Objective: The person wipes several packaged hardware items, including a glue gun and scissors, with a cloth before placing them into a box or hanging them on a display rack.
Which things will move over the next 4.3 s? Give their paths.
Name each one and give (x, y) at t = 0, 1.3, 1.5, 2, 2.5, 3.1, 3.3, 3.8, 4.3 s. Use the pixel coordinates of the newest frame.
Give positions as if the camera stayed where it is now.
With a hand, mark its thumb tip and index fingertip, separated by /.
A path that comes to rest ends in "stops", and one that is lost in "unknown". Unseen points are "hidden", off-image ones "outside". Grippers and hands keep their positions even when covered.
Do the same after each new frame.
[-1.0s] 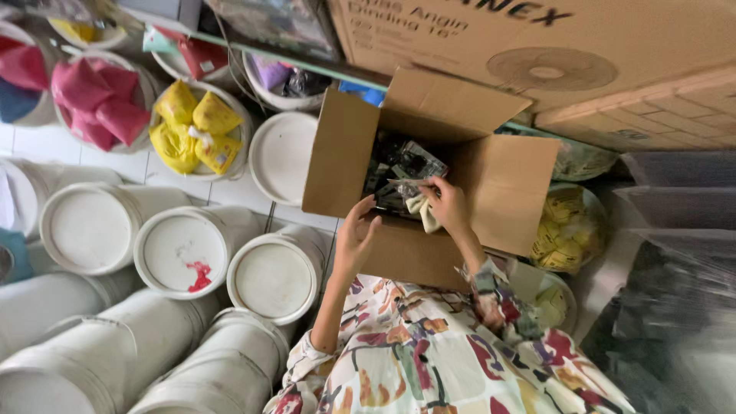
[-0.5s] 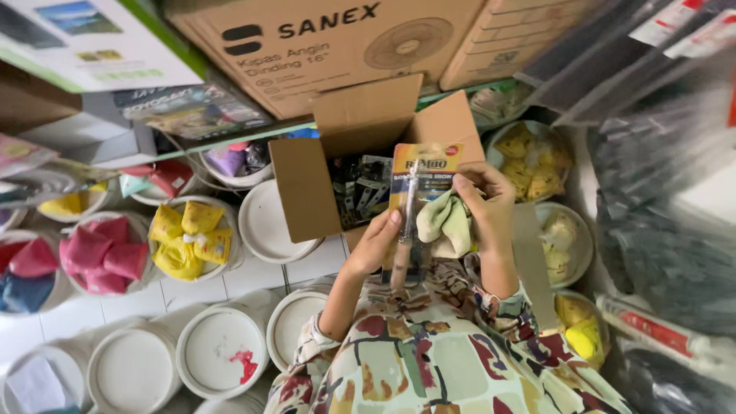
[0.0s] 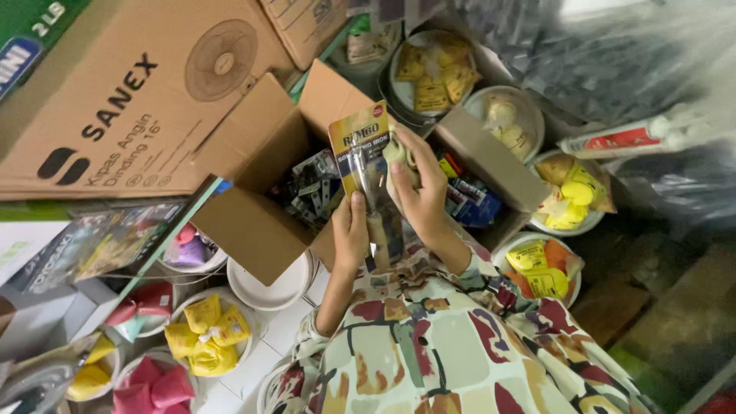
yellow packaged soldering iron: (368, 184) (519, 120) (521, 155) (517, 114) (514, 56) (509, 72) (489, 70) (555, 115) (606, 133)
pale green cloth: (398, 163) (677, 108) (586, 58) (535, 141) (516, 199) (518, 173) (543, 202) (562, 202) (584, 207)
left hand: (358, 192)/(373, 198) (505, 121)/(508, 135) (519, 136)/(530, 133) (503, 117)/(520, 130) (486, 47)/(509, 42) (487, 69)/(506, 61) (465, 57)/(481, 45) (534, 99)/(551, 104) (608, 167)/(612, 130)
right hand: (394, 163)/(402, 135) (654, 144)/(709, 105) (547, 120)/(585, 61) (514, 180)/(525, 140) (512, 225)/(514, 205) (514, 209)/(518, 176) (545, 219)/(542, 197) (535, 207)/(579, 169) (537, 211)/(588, 193)

